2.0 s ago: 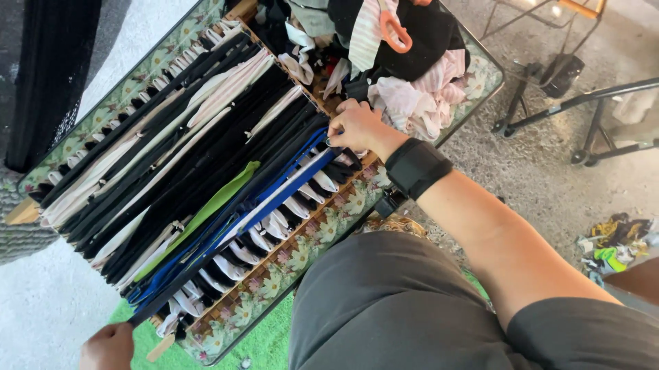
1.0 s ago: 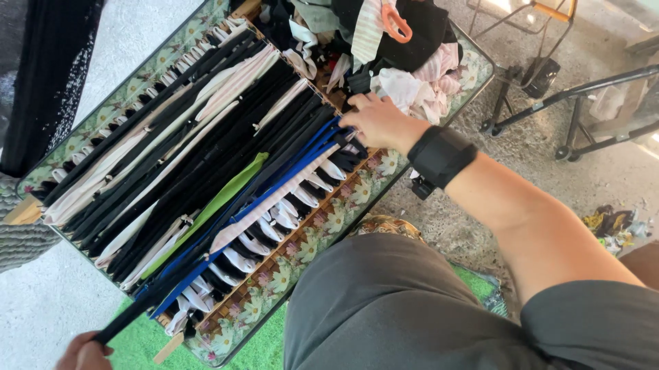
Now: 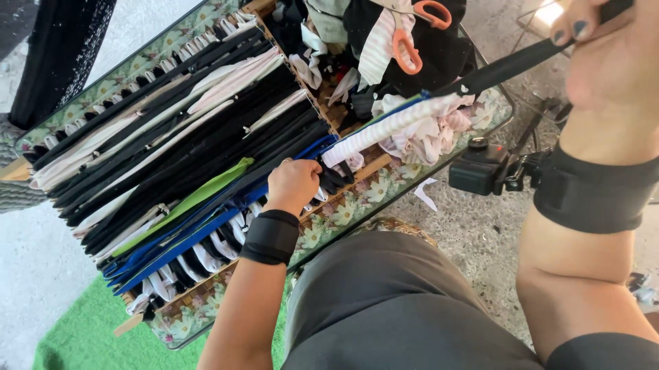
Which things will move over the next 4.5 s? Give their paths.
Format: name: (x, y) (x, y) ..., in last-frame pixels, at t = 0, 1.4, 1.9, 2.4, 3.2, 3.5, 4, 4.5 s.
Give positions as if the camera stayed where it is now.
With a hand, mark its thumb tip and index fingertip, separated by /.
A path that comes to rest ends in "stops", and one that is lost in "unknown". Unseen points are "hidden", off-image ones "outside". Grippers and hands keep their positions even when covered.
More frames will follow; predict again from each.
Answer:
long black and pale pink fabric strip: (453, 95) (360, 130) (212, 232) (215, 235) (218, 238) (205, 234) (337, 156) (464, 90)
left hand: (314, 173)/(319, 172) (306, 178)/(304, 171) (100, 301)/(105, 296) unknown
right hand: outside/(604, 23) (317, 168)/(323, 164) (327, 159)/(329, 151) (328, 160)/(318, 159) (320, 170)/(317, 161) (309, 173)/(306, 165) (359, 94)/(342, 60) (523, 3)/outside

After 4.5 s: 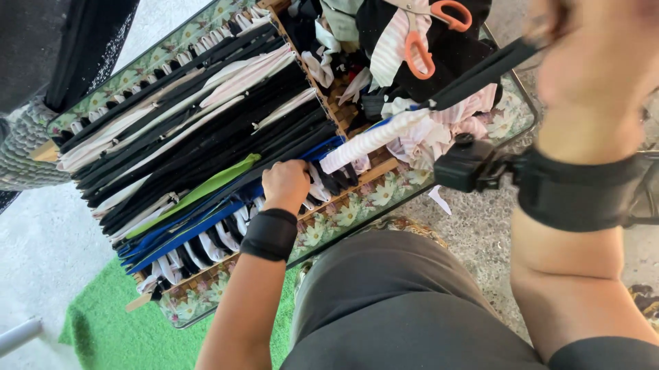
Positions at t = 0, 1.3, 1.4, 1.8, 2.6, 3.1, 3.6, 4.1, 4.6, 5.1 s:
long black and pale pink fabric strip: (427, 107) (303, 181) (295, 183) (206, 236) (176, 215) (387, 115) (385, 119) (353, 147) (353, 146) (245, 208)
left hand: (306, 173)/(304, 176) (245, 214)/(245, 204) (204, 241)/(202, 232) (112, 292)/(108, 288) (80, 229)/(90, 216) (295, 180)/(303, 179) (308, 178)/(300, 175) (298, 180)/(299, 182) (305, 186)/(297, 169) (170, 259)/(170, 247)
right hand: (486, 23)/(468, 18) (311, 164)/(314, 164) (314, 164)/(317, 164) (312, 166)/(313, 161) (138, 246)/(94, 170) (570, 6)/(524, 24) (374, 89)/(372, 83) (301, 167)/(296, 162) (302, 180)/(308, 175) (303, 173)/(306, 166)

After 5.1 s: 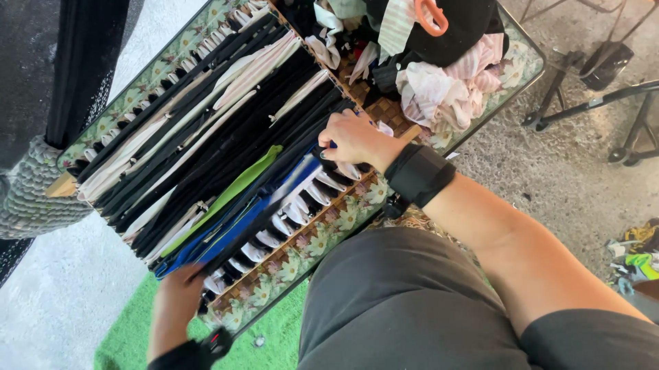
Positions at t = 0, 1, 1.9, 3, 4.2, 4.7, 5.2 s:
long black and pale pink fabric strip: (274, 206) (254, 227) (423, 80) (413, 110) (307, 195) (252, 234) (245, 208)
left hand: (206, 275)/(202, 264) (176, 303)/(172, 295) (322, 169)/(324, 168) (328, 170)/(309, 166) (277, 212)/(279, 205) (167, 305)/(171, 299) (138, 279)/(145, 267)
right hand: (328, 157)/(330, 150) (335, 165)/(326, 159) outside (396, 78)/(385, 70) (323, 170)/(325, 166) (323, 169)/(318, 167) (258, 191)/(241, 156)

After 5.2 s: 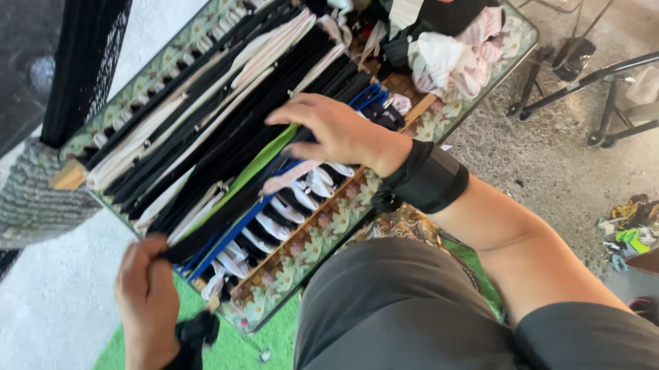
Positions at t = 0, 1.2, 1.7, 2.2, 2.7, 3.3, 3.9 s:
long black and pale pink fabric strip: (266, 189) (366, 115) (317, 155) (314, 172) (267, 217) (261, 181) (409, 81)
left hand: (158, 265)/(166, 252) (326, 163)/(317, 163) (322, 176)/(320, 167) (293, 190)/(287, 182) (175, 308)/(171, 303) (204, 202)/(206, 189) (319, 162)/(323, 159)
right hand: (291, 157)/(272, 122) (361, 121)/(354, 112) (319, 160)/(326, 165) (328, 150)/(328, 144) (330, 151)/(327, 148) (262, 185)/(232, 139) (423, 13)/(415, 12)

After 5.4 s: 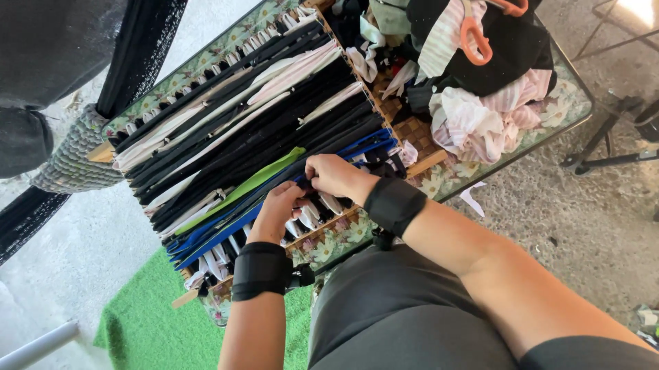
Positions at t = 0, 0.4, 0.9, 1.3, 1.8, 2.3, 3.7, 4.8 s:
long black and pale pink fabric strip: (360, 161) (351, 157) (254, 209) (252, 214) (245, 204) (352, 179) (249, 205) (249, 215)
left hand: (300, 189)/(305, 189) (305, 194)/(296, 177) (183, 257)/(180, 262) (183, 259)/(185, 262) (229, 171)/(232, 156) (310, 180)/(299, 180) (170, 260)/(170, 255) (182, 274)/(186, 263)
right hand: (313, 181)/(310, 177) (304, 186)/(307, 181) (309, 176)/(313, 172) (311, 181)/(310, 177) (230, 184)/(215, 151) (370, 136)/(352, 134) (302, 171)/(301, 168) (288, 158)/(295, 157)

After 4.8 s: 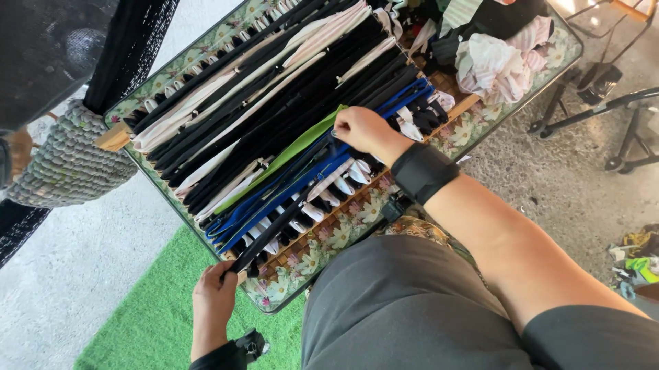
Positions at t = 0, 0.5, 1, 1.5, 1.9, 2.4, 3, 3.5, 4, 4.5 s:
long black and pale pink fabric strip: (299, 197) (308, 186) (390, 122) (450, 97) (428, 105) (460, 76) (457, 82) (449, 90) (380, 132) (375, 127)
left hand: (230, 273)/(229, 263) (237, 252)/(236, 241) (324, 153)/(324, 148) (336, 159)/(327, 157) (341, 153)/(327, 152) (344, 145)/(331, 145) (333, 164)/(324, 166) (336, 155)/(327, 156) (334, 161)/(336, 158) (333, 156)/(337, 159)
right hand: (336, 132)/(342, 132) (408, 64)/(413, 48) (377, 94)/(369, 72) (469, 56)/(464, 52) (423, 100)/(417, 92) (460, 63)/(457, 53) (454, 71)/(449, 60) (450, 84)/(444, 73) (376, 137)/(367, 134) (374, 128)/(363, 124)

